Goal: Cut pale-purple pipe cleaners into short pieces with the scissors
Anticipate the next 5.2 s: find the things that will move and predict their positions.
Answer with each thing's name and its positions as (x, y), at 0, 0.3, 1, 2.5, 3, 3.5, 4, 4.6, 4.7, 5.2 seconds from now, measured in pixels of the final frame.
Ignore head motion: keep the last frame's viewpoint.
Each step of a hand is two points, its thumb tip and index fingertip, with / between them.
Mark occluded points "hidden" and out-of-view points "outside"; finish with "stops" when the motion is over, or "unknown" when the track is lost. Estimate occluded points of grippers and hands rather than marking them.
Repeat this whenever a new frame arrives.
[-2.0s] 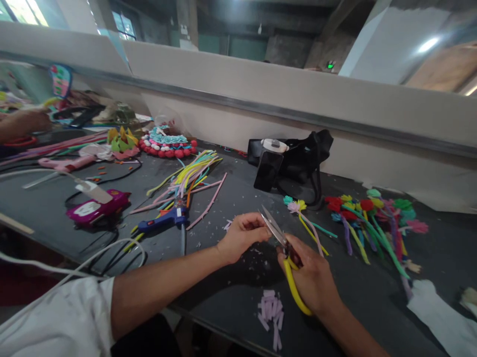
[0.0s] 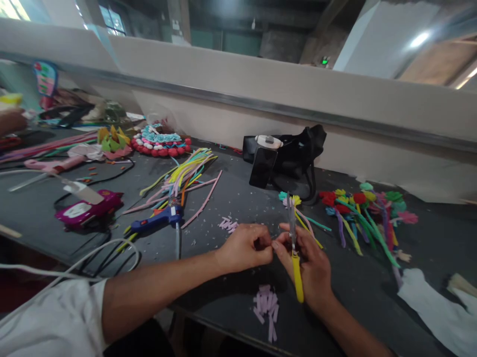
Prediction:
yellow and red handled scissors: (294, 248) (304, 247) (282, 239) (301, 242) (299, 241) (283, 239) (280, 243) stops
short pale-purple pipe cleaner piece: (274, 241) (277, 246) (258, 206) (276, 242) (273, 245) (259, 208) stops
left hand: (270, 249)/(265, 252) (277, 250)/(275, 252) (259, 210)/(257, 210) (277, 245)/(275, 247) (270, 247)/(274, 248) (262, 214)/(260, 214) stops
right hand: (279, 242)/(283, 227) (283, 241)/(287, 227) (283, 241)/(280, 226) (281, 239)/(284, 223) (281, 238)/(284, 226) (276, 238)/(277, 227) (276, 241)/(274, 231) (275, 242)/(273, 233) stops

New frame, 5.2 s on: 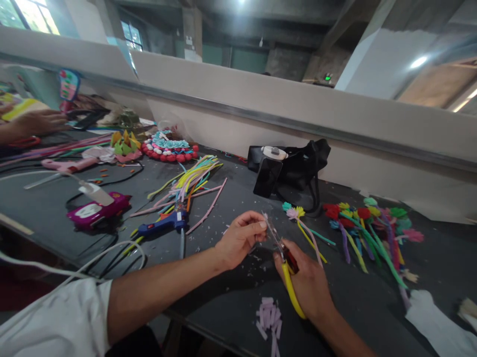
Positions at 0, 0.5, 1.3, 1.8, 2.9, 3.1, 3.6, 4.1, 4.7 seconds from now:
yellow and red handled scissors: (283, 257) (283, 258) (283, 258) (283, 257) (305, 257) (309, 253) (300, 255) (281, 258) (282, 260)
short pale-purple pipe cleaner piece: (265, 219) (266, 219) (267, 222) (270, 227) (282, 256) (285, 254) (274, 236) (266, 224) (267, 226)
left hand: (268, 225)/(264, 224) (269, 225)/(264, 224) (269, 228)/(265, 227) (273, 234)/(269, 233) (284, 260)/(280, 260) (285, 260)/(281, 259) (276, 243)/(273, 243) (268, 228)/(262, 228) (270, 232)/(263, 230)
right hand: (279, 255)/(277, 246) (280, 256)/(275, 248) (279, 257)/(276, 247) (280, 256)/(276, 246) (288, 252)/(290, 238) (289, 247)/(293, 236) (285, 250)/(286, 238) (276, 256)/(276, 244) (274, 257)/(274, 246)

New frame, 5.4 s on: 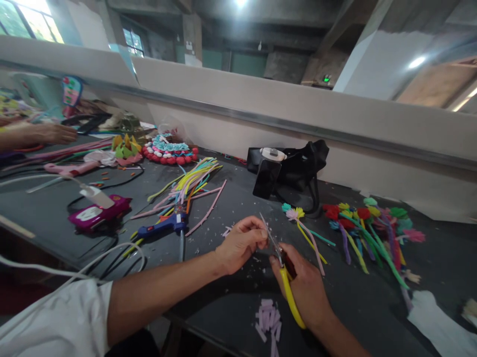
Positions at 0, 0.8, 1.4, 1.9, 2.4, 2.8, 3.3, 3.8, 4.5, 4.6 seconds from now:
yellow and red handled scissors: (282, 262) (283, 260) (292, 255) (279, 262) stops
short pale-purple pipe cleaner piece: (267, 228) (267, 229) (263, 223) (258, 220) stops
left hand: (269, 235)/(263, 234) (269, 236)/(264, 233) (265, 229)/(261, 228) (261, 226)/(256, 223) stops
right hand: (274, 259)/(273, 251) (276, 257)/(274, 255) (280, 249)/(281, 244) (273, 256)/(273, 250) stops

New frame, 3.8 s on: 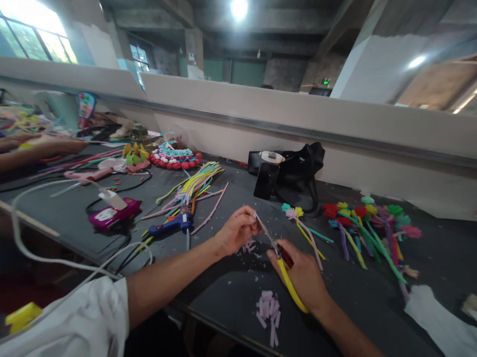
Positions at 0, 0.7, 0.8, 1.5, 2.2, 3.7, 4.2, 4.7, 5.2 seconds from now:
yellow and red handled scissors: (279, 257) (282, 254) (280, 254) (297, 239) (302, 239) hidden hidden hidden (308, 262)
short pale-purple pipe cleaner piece: (255, 216) (255, 215) (255, 215) (261, 220) (240, 241) hidden hidden hidden hidden
short pale-purple pipe cleaner piece: hidden hidden hidden hidden hidden (263, 280) (254, 268) (251, 255) (271, 257)
left hand: (257, 221)/(253, 218) (257, 221)/(253, 220) (257, 221)/(253, 220) (262, 227)/(259, 226) (237, 245)/(241, 245) (259, 286)/(262, 287) (252, 273)/(252, 276) (252, 259)/(250, 262) (270, 263)/(268, 268)
right hand: (271, 253)/(272, 248) (272, 251)/(274, 249) (271, 251)/(273, 247) (287, 237)/(288, 232) (293, 238)/(294, 229) unknown

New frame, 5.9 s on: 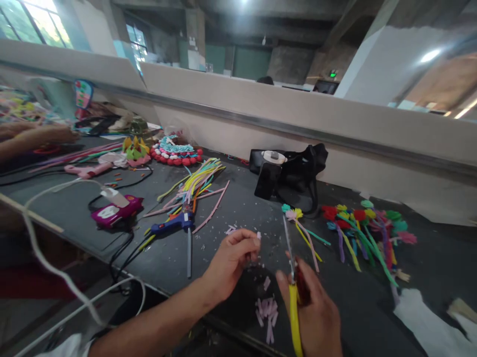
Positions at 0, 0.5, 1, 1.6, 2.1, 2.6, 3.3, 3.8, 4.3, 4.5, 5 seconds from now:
yellow and red handled scissors: (292, 280) (279, 285) (280, 289) (278, 292) (277, 291) (275, 286) (274, 284) (303, 278) (270, 287) stops
short pale-purple pipe cleaner piece: (259, 236) (256, 230) (260, 235) (259, 236) (261, 242) (263, 254) (266, 258) (269, 263) (252, 236) (253, 239) (259, 248)
left hand: (261, 246)/(258, 246) (259, 237)/(256, 237) (263, 241)/(261, 242) (262, 241)/(260, 243) (263, 245)/(260, 247) (267, 254)/(265, 256) (268, 259)/(266, 260) (267, 271)/(268, 270) (254, 241)/(252, 244) (255, 244)/(253, 245) (262, 252)/(259, 254)
right hand: (280, 276)/(290, 257) (273, 279)/(278, 266) (275, 284)/(278, 271) (276, 286)/(278, 270) (275, 287)/(279, 271) (272, 286)/(275, 265) (270, 282)/(274, 266) (281, 272)/(290, 256) (265, 282)/(270, 267) (264, 284)/(270, 268) (268, 285)/(274, 268)

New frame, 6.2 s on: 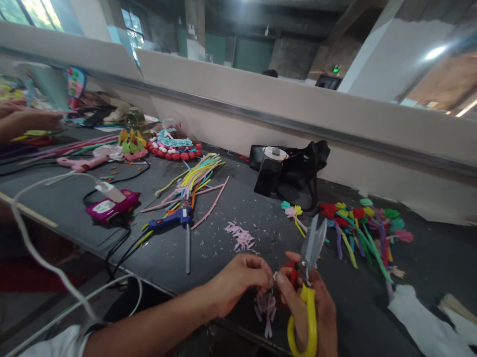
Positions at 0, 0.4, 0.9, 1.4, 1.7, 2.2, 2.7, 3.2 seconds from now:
yellow and red handled scissors: (307, 280) (309, 280) (307, 279) (273, 284) (269, 283) stops
short pale-purple pipe cleaner piece: (274, 277) (274, 281) (274, 283) (259, 240) (257, 240) (259, 241) (257, 244) (257, 246)
left hand: (271, 285)/(274, 284) (270, 286)/(274, 285) (269, 282)/(274, 286) (260, 247)/(259, 250) stops
right hand: (280, 273)/(289, 255) (281, 273)/(290, 255) (281, 274)/(289, 258) (266, 280)/(274, 262) (261, 283)/(270, 263) (263, 282)/(271, 265) (264, 284)/(270, 268) (261, 284)/(269, 268)

